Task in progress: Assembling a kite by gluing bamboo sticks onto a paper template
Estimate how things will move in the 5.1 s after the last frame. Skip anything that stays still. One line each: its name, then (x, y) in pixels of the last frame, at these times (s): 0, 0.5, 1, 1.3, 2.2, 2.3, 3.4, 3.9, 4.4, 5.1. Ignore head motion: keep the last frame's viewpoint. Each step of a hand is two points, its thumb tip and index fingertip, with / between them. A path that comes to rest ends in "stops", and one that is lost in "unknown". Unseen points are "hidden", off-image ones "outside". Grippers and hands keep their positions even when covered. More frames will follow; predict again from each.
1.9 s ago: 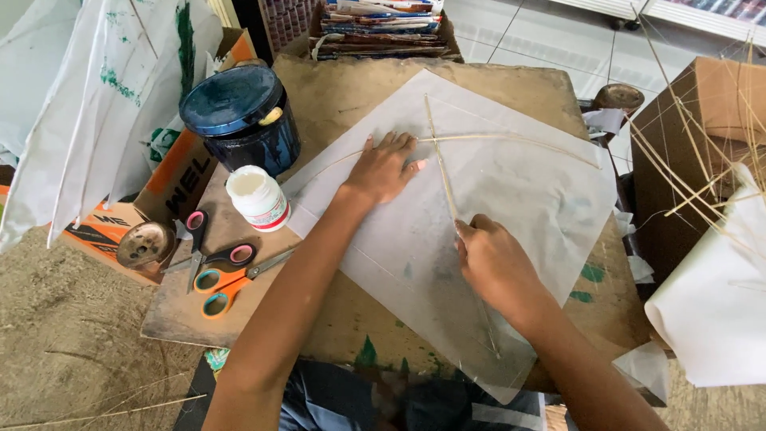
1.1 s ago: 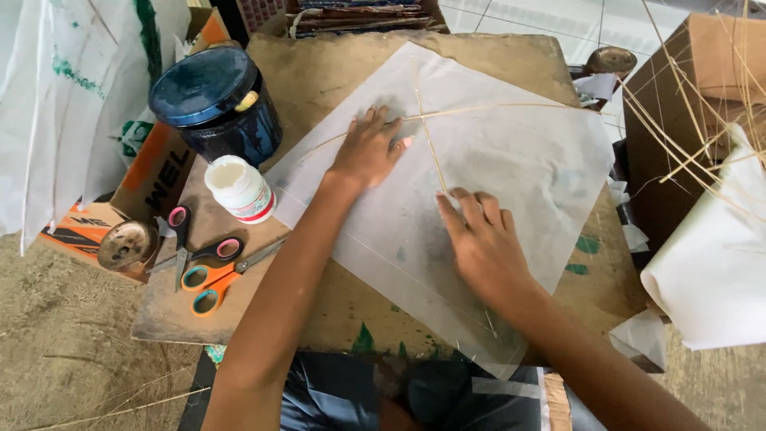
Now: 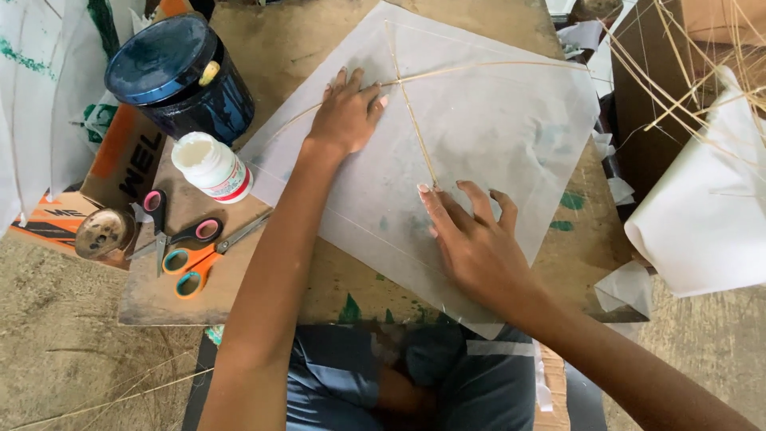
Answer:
left hand: (382, 99)/(380, 87) (380, 99)/(380, 88) (383, 99)/(380, 90) (382, 100)/(380, 91) (382, 96)/(378, 93) (382, 96)/(378, 91) (398, 67)/(393, 47) (394, 65)/(400, 58) (401, 66)/(395, 37) (403, 59)/(396, 32)
right hand: (440, 225)/(425, 193) (447, 239)/(430, 204) (434, 164)/(419, 124) (420, 175)/(411, 136) (459, 196)/(426, 172) (460, 203)/(426, 178) (454, 216)/(417, 183) (426, 221)/(413, 180) (421, 224)/(416, 175) (422, 226)/(414, 178)

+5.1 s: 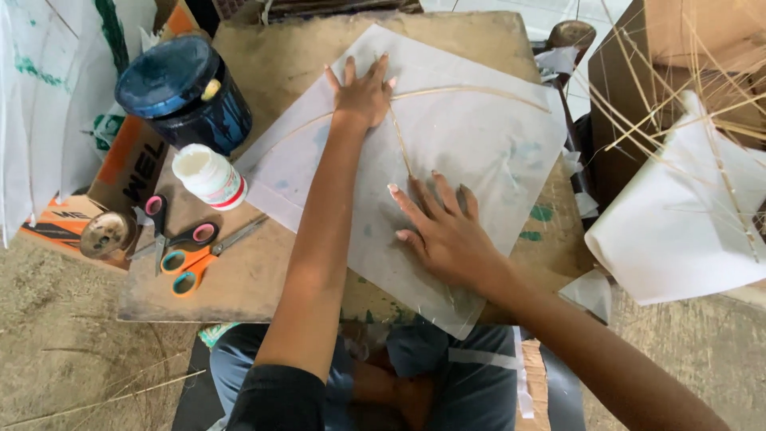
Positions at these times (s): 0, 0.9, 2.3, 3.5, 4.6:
bamboo cross kite frame: (399, 139) (402, 139) (403, 140) (404, 146) (410, 159)
left hand: (390, 79)/(385, 54) (398, 81)/(387, 54) (401, 75)/(384, 46) (417, 145)/(409, 111) (417, 145)/(405, 112)
right hand: (401, 232)/(395, 189) (405, 232)/(397, 189) (407, 256)/(404, 212) (408, 257)/(406, 216) (431, 338)/(427, 295)

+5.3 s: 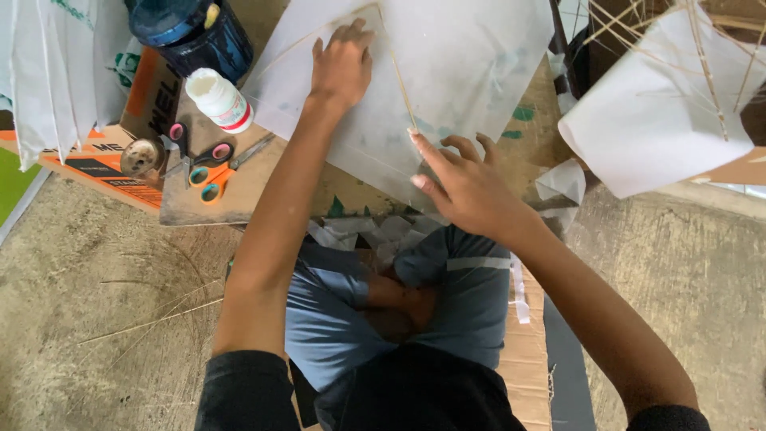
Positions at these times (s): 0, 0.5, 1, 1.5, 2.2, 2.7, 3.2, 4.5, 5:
bamboo cross kite frame: (394, 60) (387, 44) (386, 40) (386, 41) (391, 51) (387, 42) (387, 41) (381, 38) (381, 38)
translucent white kite paper sheet: (407, 81) (403, 70) (404, 73) (403, 72) (407, 74) (403, 64) (401, 62) (390, 51) (390, 51)
left hand: (360, 53)/(370, 37) (374, 54)/(382, 42) (391, 59)/(392, 39) (402, 64)/(388, 36) (393, 50)/(390, 41) (385, 41)/(387, 23) (400, 47)/(391, 2) (397, 30)/(398, 12) (370, 43)/(372, 28)
right hand: (418, 179)/(415, 135) (412, 88)/(397, 57) (392, 113)/(376, 79) (399, 126)/(375, 100) (404, 97)/(401, 65) (399, 78)/(384, 54) (390, 108)/(367, 93) (422, 88)/(400, 57) (409, 79)/(385, 62)

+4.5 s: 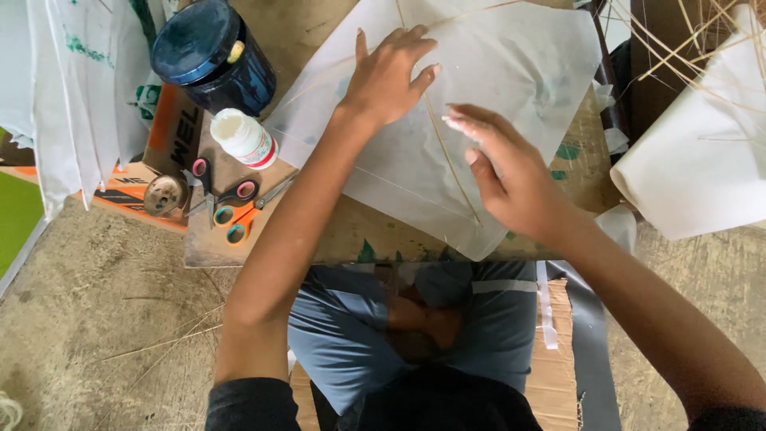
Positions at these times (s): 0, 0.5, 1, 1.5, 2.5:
left hand: (433, 67)/(434, 46) (404, 82)/(405, 64) (402, 91)/(409, 69) (420, 89)/(416, 67) (431, 59)/(409, 45)
right hand: (471, 151)/(449, 119) (456, 138)/(429, 119) (427, 144)/(412, 128) (428, 145)/(413, 124) (428, 140)/(421, 117)

